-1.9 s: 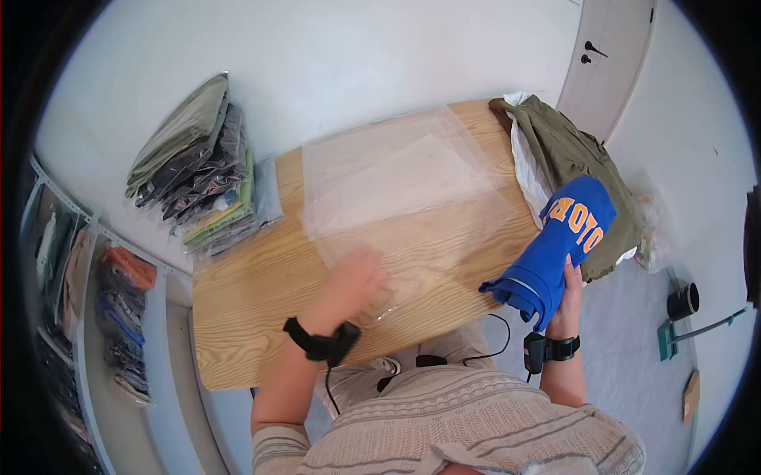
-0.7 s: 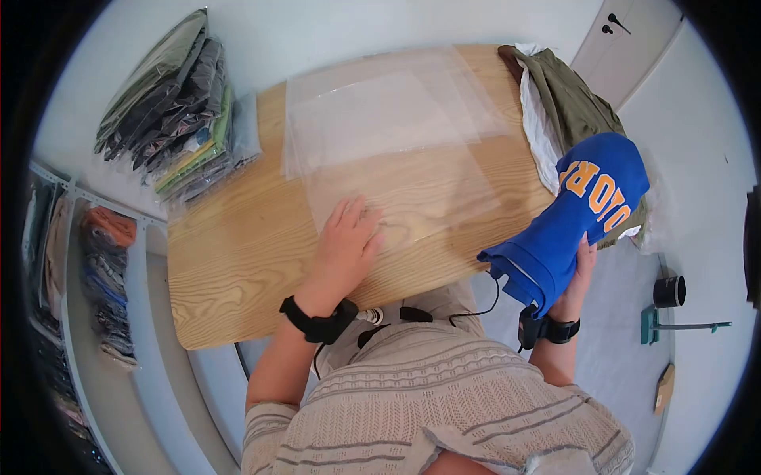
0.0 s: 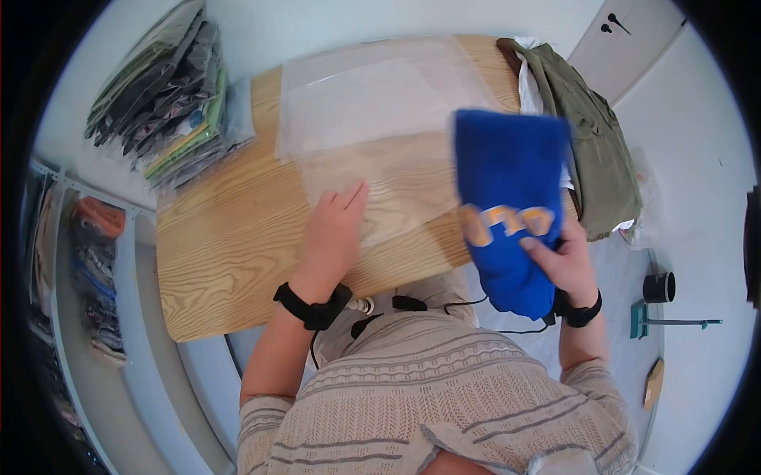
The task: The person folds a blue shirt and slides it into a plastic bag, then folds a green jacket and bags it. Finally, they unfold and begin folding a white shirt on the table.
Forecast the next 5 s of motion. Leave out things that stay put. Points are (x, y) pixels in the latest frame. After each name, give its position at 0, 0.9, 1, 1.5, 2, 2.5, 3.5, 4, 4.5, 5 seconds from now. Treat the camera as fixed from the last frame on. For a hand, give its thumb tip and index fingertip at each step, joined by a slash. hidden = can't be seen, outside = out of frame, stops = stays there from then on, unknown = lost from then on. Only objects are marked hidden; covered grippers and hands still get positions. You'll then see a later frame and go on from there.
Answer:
blue Colorado shirt: (509, 208) (444, 203) (443, 182) (407, 134) (411, 159) (401, 169) (393, 177) (389, 176) (382, 170) (384, 178)
clear plastic bag: (378, 164) (372, 141) (377, 139) (388, 142) (390, 145) (386, 156) (388, 163) (382, 175) (386, 173) (393, 177)
left hand: (352, 219)/(364, 185) (397, 214)/(432, 168) (424, 222)/(444, 180) (423, 249)/(457, 201) (408, 253)/(435, 207) (404, 262)/(433, 220) (386, 275)/(398, 249) (404, 293)/(414, 260) (405, 296)/(417, 264) (414, 301)/(423, 276)
right hand: (522, 243)/(526, 214) (467, 211)/(469, 196) (456, 198)/(462, 186) (418, 156)/(431, 149) (402, 227)/(388, 206) (454, 157)/(469, 147) (430, 179)/(417, 183) (429, 178)/(413, 177) (390, 202)/(373, 192) (441, 165)/(423, 162)

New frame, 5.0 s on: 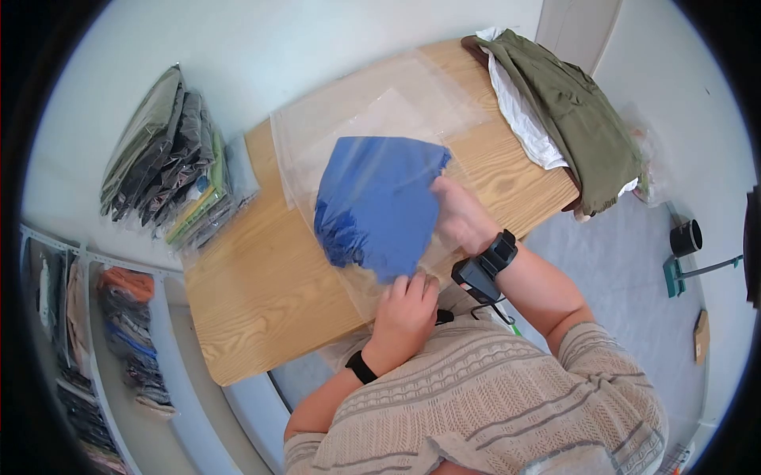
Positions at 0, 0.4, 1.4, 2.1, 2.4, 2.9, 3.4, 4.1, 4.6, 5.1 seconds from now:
blue Colorado shirt: (380, 202) (401, 197) (405, 209) (437, 204) (423, 206) (405, 196) (366, 177) (322, 171) (310, 181) (309, 180)
clear plastic bag: (386, 199) (401, 203) (402, 207) (411, 201) (400, 199) (391, 190) (366, 181) (340, 185) (328, 193) (327, 195)
left hand: (431, 309)/(433, 283) (429, 308)/(435, 283) (316, 168)/(312, 167) (369, 220)/(356, 225) (405, 292)/(407, 307) (383, 290)/(388, 301) (371, 289)/(375, 303) (373, 293)/(376, 306) (373, 296)/(377, 306) (373, 303)/(377, 313)
right hand: (429, 178)/(413, 179) (444, 175)/(428, 176) (452, 192)/(437, 193) (489, 197)/(470, 190) (470, 213)/(451, 202) (444, 206)/(413, 199) (391, 207)/(371, 194) (359, 191)/(349, 186) (343, 197)/(329, 191) (329, 182)/(321, 180)

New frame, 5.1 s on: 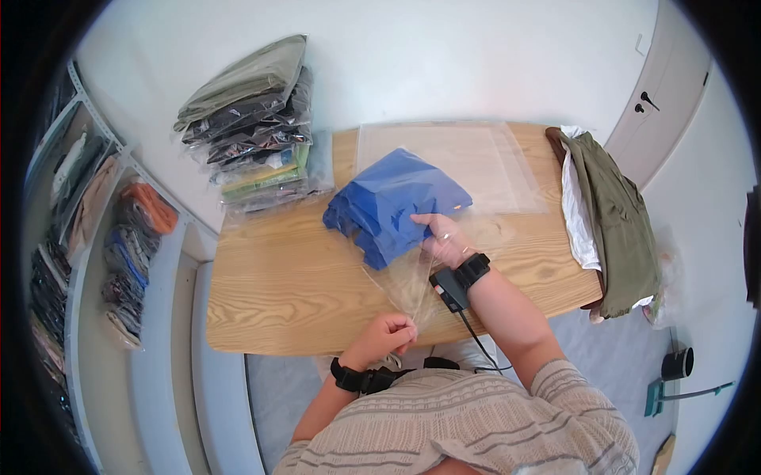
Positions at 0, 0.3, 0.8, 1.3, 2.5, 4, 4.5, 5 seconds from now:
blue Colorado shirt: (396, 203) (400, 211) (398, 214) (403, 234) (405, 250) (409, 256) (408, 252) (400, 253)
clear plastic bag: (411, 223) (414, 235) (416, 242) (414, 267) (409, 276) (408, 258) (407, 254) (400, 254)
left hand: (413, 331)/(413, 341) (415, 335)/(413, 347) (407, 347)/(404, 357) (343, 313)/(339, 314) (362, 310)/(377, 284) (336, 299)/(335, 308) (334, 293)/(317, 280) (392, 281)/(389, 244)
right hand: (409, 212)/(401, 207) (405, 243)/(395, 240) (438, 290)/(429, 280) (500, 264)/(504, 266) (475, 284)/(452, 274) (482, 270)/(484, 284) (412, 293)/(406, 264) (420, 285)/(404, 258)

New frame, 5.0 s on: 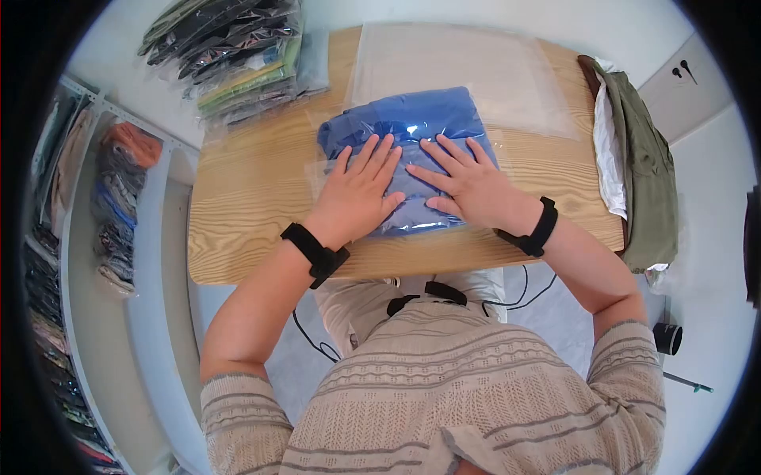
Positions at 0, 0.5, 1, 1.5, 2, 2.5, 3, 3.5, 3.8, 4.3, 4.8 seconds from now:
blue Colorado shirt: (408, 160) (405, 160) (406, 154) (404, 153) (412, 154) (411, 148) (414, 149) (391, 194) (388, 189) (389, 198) (390, 197)
clear plastic bag: (408, 163) (405, 162) (406, 156) (404, 155) (412, 156) (411, 151) (414, 152) (391, 197) stops
left hand: (396, 195)/(395, 150) (399, 195)/(396, 153) (389, 180)/(393, 133) (389, 182)/(394, 136) (388, 180)/(392, 136) (378, 242)/(384, 201) (342, 212)/(339, 194) (319, 286)/(312, 240) (306, 254)/(303, 216) (295, 184)/(309, 191) (315, 183)/(329, 183)
right hand: (430, 202)/(413, 168) (429, 200)/(413, 168) (429, 184)/(411, 156) (427, 182)/(408, 157) (478, 196)/(443, 165) (475, 236)/(461, 191) (498, 223)/(489, 175) (477, 209)/(462, 185) (471, 189)/(465, 170) (465, 147)/(455, 154) (468, 170)/(458, 155)

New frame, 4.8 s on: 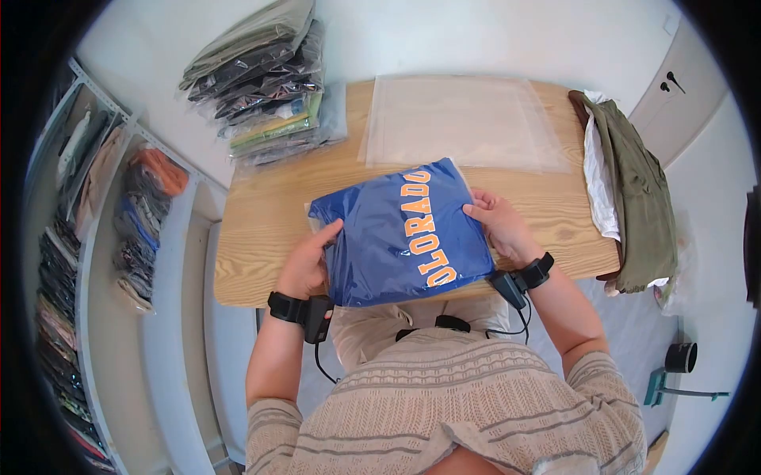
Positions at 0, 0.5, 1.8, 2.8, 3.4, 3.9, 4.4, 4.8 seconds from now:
blue Colorado shirt: (401, 234) (379, 220) (242, 29) stops
clear plastic bag: (401, 234) (377, 220) (242, 29) stops
olive green jacket: (635, 190) (635, 190) (635, 190) (635, 190) (640, 198) (656, 187) (731, 220) (699, 123)
left hand: (337, 219)/(349, 220) (323, 190)/(334, 177) (217, 88)/(220, 86) (335, 148)/(341, 146) (341, 152)/(349, 149) (342, 149)/(349, 146) (340, 140)/(346, 137) (335, 139)/(341, 135)
right hand: (466, 208)/(458, 196) (473, 214)/(466, 205) (486, 206)/(473, 205) (491, 214)/(479, 211) (596, 163)/(616, 151) (663, 179)/(654, 172) unknown

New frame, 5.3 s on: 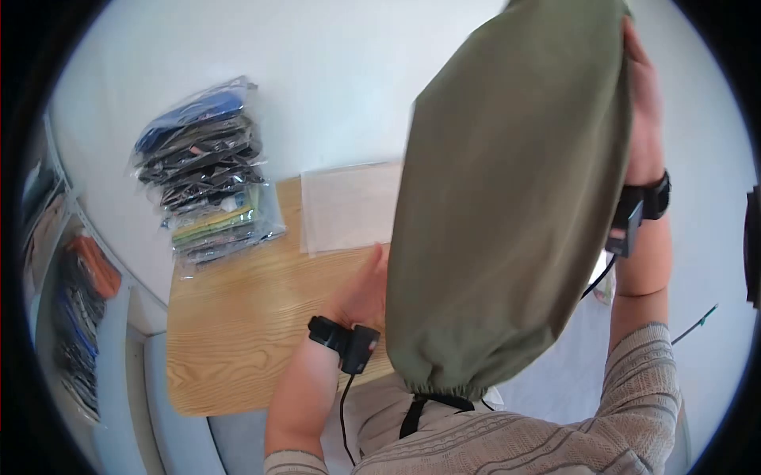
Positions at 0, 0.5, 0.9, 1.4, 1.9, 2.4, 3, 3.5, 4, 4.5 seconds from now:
olive green jacket: (511, 202) (477, 162) (473, 178) (468, 291) (476, 297) (454, 401) (442, 344) (398, 232) (409, 263) (407, 281)
left hand: (396, 261)/(412, 250) (403, 288)/(421, 282) (386, 272)/(398, 263) (386, 243)/(383, 224) (419, 328)/(426, 302) (489, 435)/(511, 433) (392, 433)/(398, 423) (314, 140)/(338, 116) (361, 407)/(357, 358) (330, 399)/(344, 369)
right hand: (611, 12)/outside outside (573, 47)/(540, 33) (575, 257)/(566, 246) (528, 230)/(517, 219) (463, 390)/(429, 365) (543, 264)/(531, 254) (499, 112)/(498, 101) (523, 312)/(522, 307) (507, 316)/(500, 309)

